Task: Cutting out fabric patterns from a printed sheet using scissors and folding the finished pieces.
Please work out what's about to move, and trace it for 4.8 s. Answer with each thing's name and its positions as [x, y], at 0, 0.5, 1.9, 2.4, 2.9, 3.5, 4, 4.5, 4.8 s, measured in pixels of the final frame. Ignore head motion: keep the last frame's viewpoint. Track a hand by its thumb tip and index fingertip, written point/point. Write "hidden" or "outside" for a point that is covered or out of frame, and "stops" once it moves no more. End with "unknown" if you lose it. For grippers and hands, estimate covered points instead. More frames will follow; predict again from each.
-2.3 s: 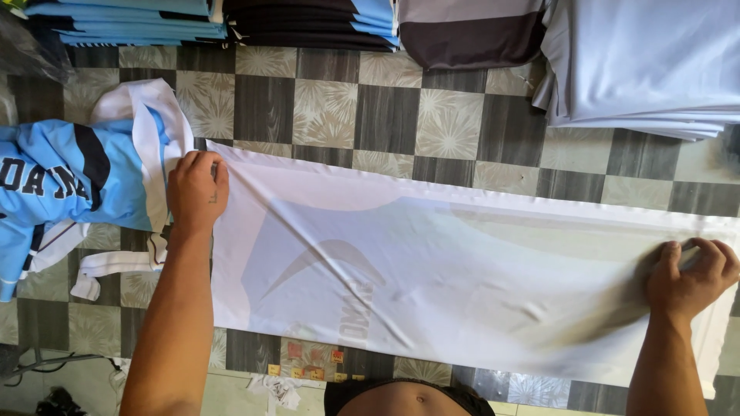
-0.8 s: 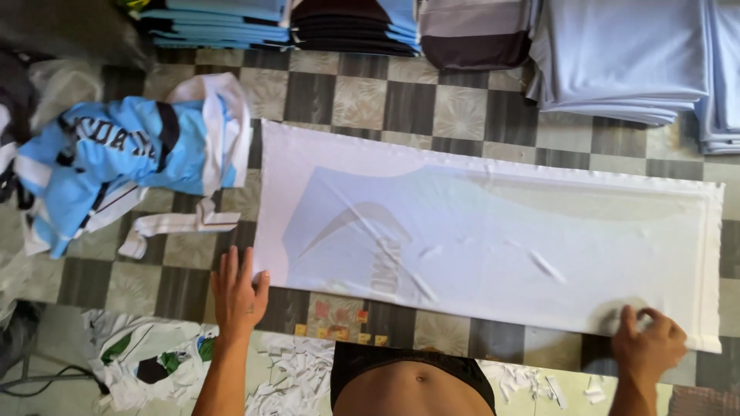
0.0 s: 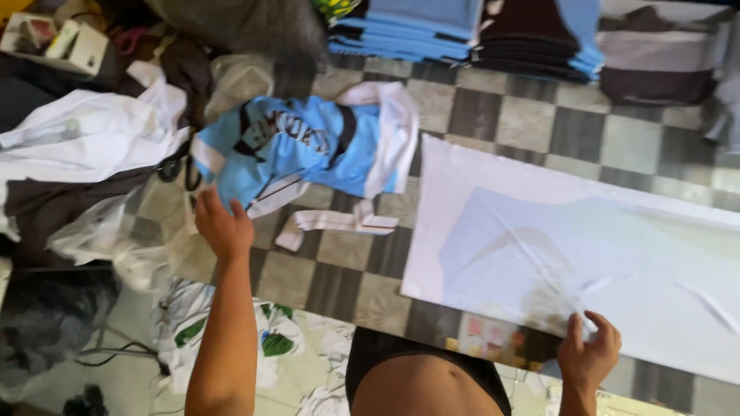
black fabric scissors: [182, 162] [186, 155] [425, 373] [443, 394] [438, 357] [438, 345] [440, 334] [450, 327] [459, 320]
left hand: [233, 203]/[217, 189] [206, 167]/[181, 180] [441, 325]/[442, 324] [419, 296]/[419, 288] [414, 296]/[416, 290] [414, 296]/[415, 292] [413, 296]/[414, 293] stops
right hand: [580, 318]/[590, 313] [551, 335]/[552, 332] [443, 402]/[422, 383] outside [422, 372]/[421, 382] [422, 361]/[424, 376] [425, 351]/[430, 368] [439, 352]/[450, 368] [450, 348]/[464, 362]

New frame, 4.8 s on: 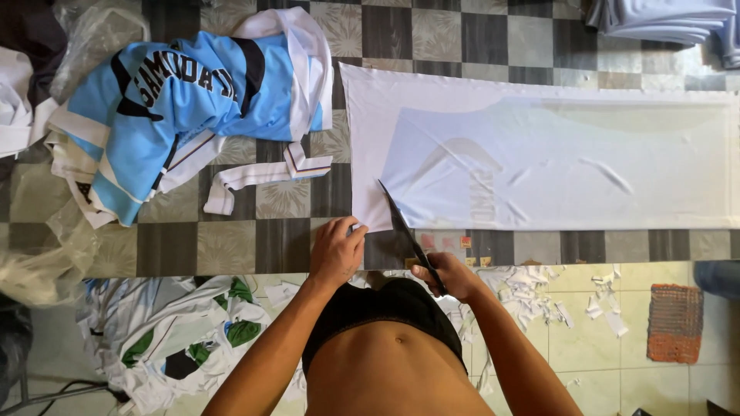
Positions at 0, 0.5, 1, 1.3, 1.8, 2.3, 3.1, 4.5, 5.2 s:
black fabric scissors: [412, 239] [415, 232] [404, 215] [396, 202] [386, 192] [381, 237] [375, 238] [370, 196] [377, 176]
left hand: [361, 237]/[366, 229] [361, 238]/[366, 228] [362, 238]/[365, 228] [362, 238]/[365, 228] [362, 237]/[363, 230] [341, 218]/[332, 218] [367, 164]/[372, 138] [366, 164]/[368, 132] [366, 165]/[367, 132]
right hand: [409, 269]/[425, 278] [411, 260]/[429, 268] [402, 242]/[420, 248] [394, 229]/[414, 235] [384, 219]/[403, 225] [381, 263]/[391, 279] [360, 257]/[363, 276] [350, 212]/[353, 237] [356, 187]/[358, 214]

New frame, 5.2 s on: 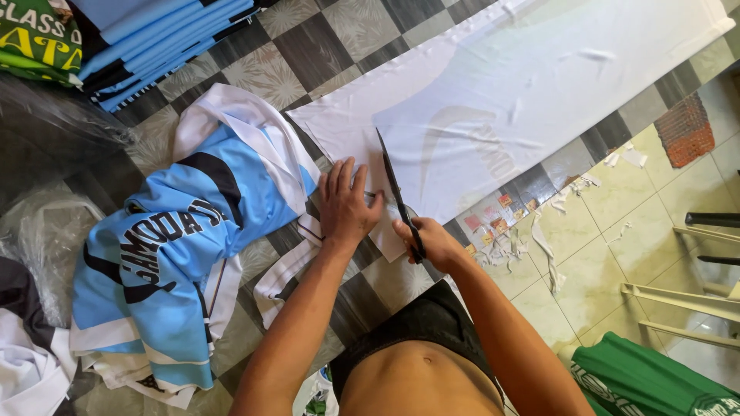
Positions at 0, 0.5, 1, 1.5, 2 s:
black fabric scissors: [399, 199] [392, 177] [389, 163] [381, 136] [372, 122]
left hand: [380, 194]/[364, 165] [380, 193]/[363, 165] [382, 190]/[364, 165] [380, 194]/[364, 165] [370, 204]/[360, 181]
right hand: [389, 222]/[404, 243] [379, 198]/[396, 220] [380, 180]/[395, 202] [372, 155]/[387, 178] [364, 138]/[382, 167]

